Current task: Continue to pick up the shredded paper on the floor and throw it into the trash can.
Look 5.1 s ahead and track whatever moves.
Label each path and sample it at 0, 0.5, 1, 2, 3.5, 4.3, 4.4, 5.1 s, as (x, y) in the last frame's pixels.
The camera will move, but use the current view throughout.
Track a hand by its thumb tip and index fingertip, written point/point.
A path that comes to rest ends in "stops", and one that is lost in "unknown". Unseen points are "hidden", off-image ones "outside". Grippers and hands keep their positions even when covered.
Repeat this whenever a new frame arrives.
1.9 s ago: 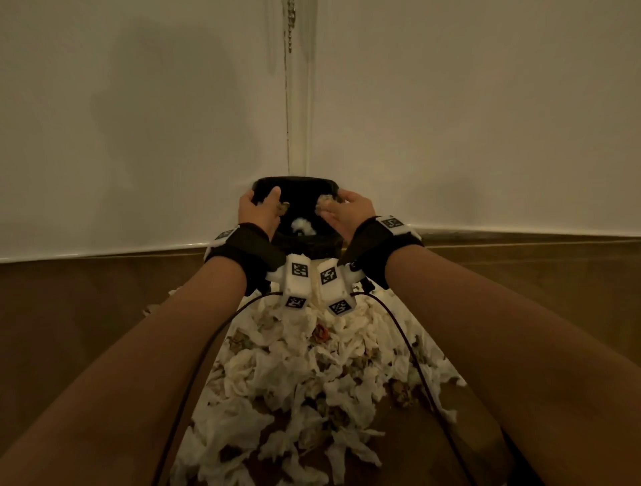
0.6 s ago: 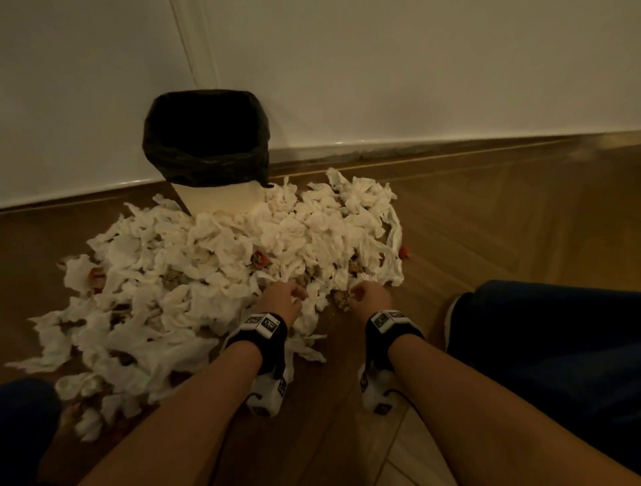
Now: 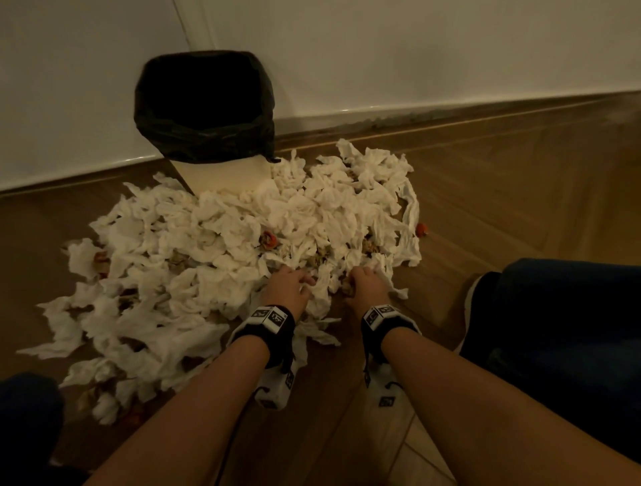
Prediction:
brown crumpled paper ball: (348, 286) (348, 285) (349, 281) (350, 261) hidden hidden hidden hidden
left hand: (306, 284)/(313, 284) (296, 280)/(306, 277) (325, 312)/(315, 285) (284, 230)/(283, 233) (198, 115)/(212, 110) (313, 251)/(319, 255) (312, 254)/(319, 259) (328, 269)/(333, 273)
right hand: (346, 299)/(349, 279) (353, 285)/(354, 282) (355, 284)/(357, 282) (345, 246)/(339, 259) (299, 134)/(295, 142) (354, 293)/(354, 293) (352, 293)/(354, 293) (357, 285)/(359, 298)

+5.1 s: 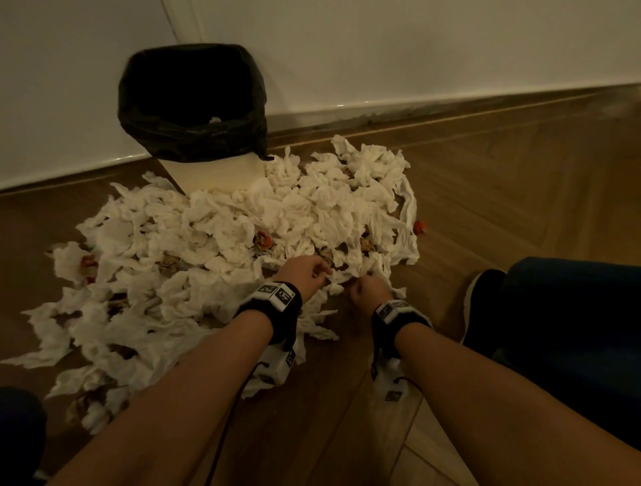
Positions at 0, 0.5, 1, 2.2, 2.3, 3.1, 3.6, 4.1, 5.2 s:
small white paper shred: hidden (334, 275) (311, 222) hidden hidden hidden hidden hidden hidden
tan crumpled paper scrap: hidden hidden hidden hidden hidden hidden (292, 315) (297, 320) (254, 198)
white paper strip: hidden hidden hidden hidden hidden (300, 332) (315, 336) (346, 317) (317, 197)
left hand: (324, 270)/(330, 273) (330, 297)/(336, 281) (326, 227)/(318, 217) (177, 142)/(191, 128) (205, 168)/(219, 157) (293, 288)/(303, 291) (277, 293)/(288, 298) (297, 327)/(304, 303) (265, 204)/(262, 205)
right hand: (355, 285)/(356, 299) (363, 289)/(364, 298) (339, 231)/(344, 244) (258, 119)/(241, 84) (276, 147)/(269, 119) (300, 328)/(308, 290) (330, 320)/(321, 313) (347, 302)/(345, 306) (343, 205)/(306, 187)

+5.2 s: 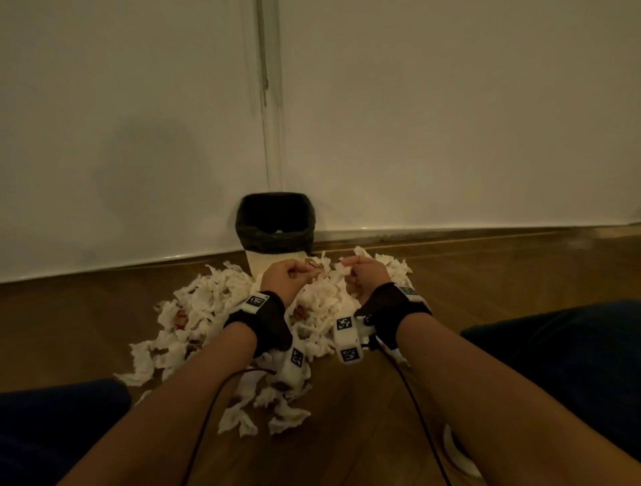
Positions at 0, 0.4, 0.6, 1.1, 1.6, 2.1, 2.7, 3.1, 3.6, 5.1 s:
tan crumpled paper scrap: (311, 267) (281, 221) (272, 205) hidden hidden hidden hidden hidden hidden hidden
white paper strip: (344, 271) (328, 240) (321, 225) (292, 212) hidden hidden hidden hidden hidden hidden
brownish paper scrap: hidden hidden hidden hidden hidden hidden hidden (281, 315) (281, 279) hidden
left hand: (315, 271)/(313, 272) (281, 226)/(275, 217) (265, 210)/(264, 211) (265, 212)/(269, 211) (292, 263)/(294, 265) (304, 329)/(307, 318) (301, 321)/(301, 319) (285, 312)/(288, 312) (277, 275)/(287, 271) (271, 227)/(279, 226)
right hand: (358, 278)/(338, 265) (350, 219)/(342, 231) (321, 211)/(316, 217) (297, 200)/(304, 203) (327, 250)/(319, 254) (351, 317)/(344, 320) (312, 311)/(309, 312) (304, 325)/(302, 319) (310, 284)/(314, 280) (324, 225)/(322, 226)

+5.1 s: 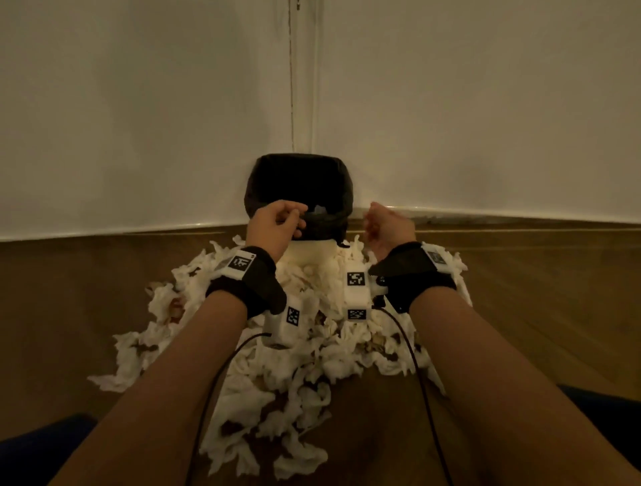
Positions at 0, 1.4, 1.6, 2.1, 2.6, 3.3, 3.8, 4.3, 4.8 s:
crumpled white paper piece: (232, 454) (236, 455) (243, 453) (240, 462) (262, 435) (254, 284) (216, 149) (253, 170) (287, 165)
crumpled white paper piece: (301, 457) hidden (317, 447) (334, 433) (329, 403) (370, 294) (377, 144) (346, 167) (333, 176)
left hand: (294, 209)/(306, 207) (249, 466)/(211, 451) (260, 469)/(233, 432) (244, 473)/(240, 456) (265, 444)/(263, 420) (227, 272)/(241, 272) (196, 146)/(205, 98) (244, 170)/(248, 146) (289, 171)/(276, 168)
right hand: (368, 210)/(366, 210) (306, 440)/(305, 441) (298, 416)/(313, 434) (332, 416)/(326, 416) (327, 391)/(313, 401) (368, 278)/(343, 275) (380, 159)/(359, 130) (360, 171)/(357, 179) (336, 182)/(342, 175)

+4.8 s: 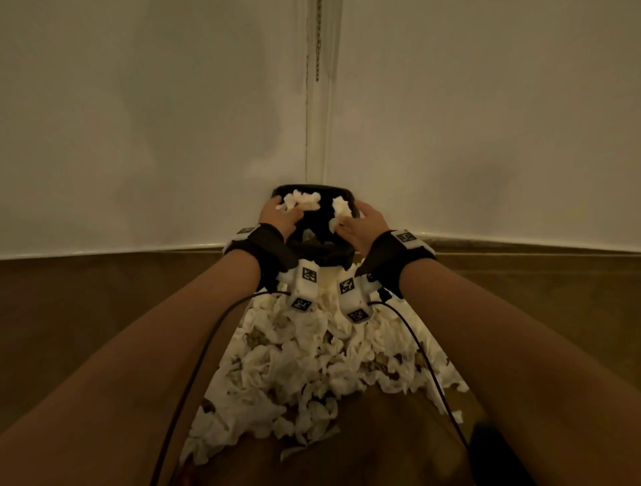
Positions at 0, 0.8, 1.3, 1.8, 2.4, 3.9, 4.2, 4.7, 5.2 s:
white paper wad: hidden hidden hidden (301, 407) (292, 428) (302, 426) (290, 370) (283, 274) (295, 219)
white paper wad: hidden hidden hidden (319, 418) (319, 435) (355, 424) (354, 380) (353, 305) (351, 230)
left hand: (302, 208)/(289, 203) (311, 371)/(319, 369) (305, 446)/(308, 402) (299, 438)/(299, 405) (284, 411)/(280, 391) (293, 431)/(298, 417) (295, 364)/(303, 374) (285, 280)/(286, 263) (296, 217)/(296, 203)
right hand: (343, 217)/(349, 209) (353, 348)/(347, 351) (339, 409)/(337, 398) (320, 423)/(322, 400) (320, 441)/(313, 420) (347, 408)/(339, 406) (362, 364)/(364, 385) (372, 276)/(368, 270) (348, 228)/(346, 226)

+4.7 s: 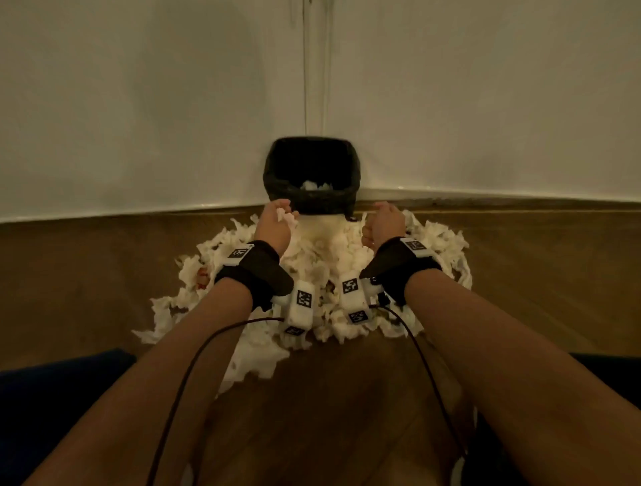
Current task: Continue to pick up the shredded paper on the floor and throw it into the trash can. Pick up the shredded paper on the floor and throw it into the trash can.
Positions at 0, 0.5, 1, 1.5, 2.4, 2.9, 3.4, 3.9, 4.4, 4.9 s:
white paper wad: (284, 215) (296, 161) hidden hidden hidden hidden hidden hidden hidden hidden
white paper wad: (354, 248) (352, 173) hidden hidden hidden hidden hidden hidden hidden hidden
bunch of white paper shreds: hidden hidden hidden hidden (322, 326) (330, 328) (335, 330) (323, 317) (313, 262) (305, 209)
bunch of white paper shreds: hidden hidden hidden hidden (348, 325) (384, 333) (389, 328) (363, 346) hidden hidden
left hand: (287, 220)/(288, 205) (296, 158)/(296, 146) (306, 171)/(299, 156) (326, 266)/(340, 262) (312, 319)/(322, 321) (327, 346)/(335, 330) (338, 330)/(332, 325) (327, 304)/(328, 326) (303, 267)/(311, 253) (297, 154)/(310, 164)
right hand: (373, 214)/(369, 208) (349, 170)/(347, 170) (384, 198)/(380, 185) (356, 284)/(356, 295) (344, 341)/(338, 336) (390, 313)/(375, 314) (385, 327)/(377, 337) (363, 342)/(362, 348) (372, 278)/(359, 277) (386, 166)/(369, 163)

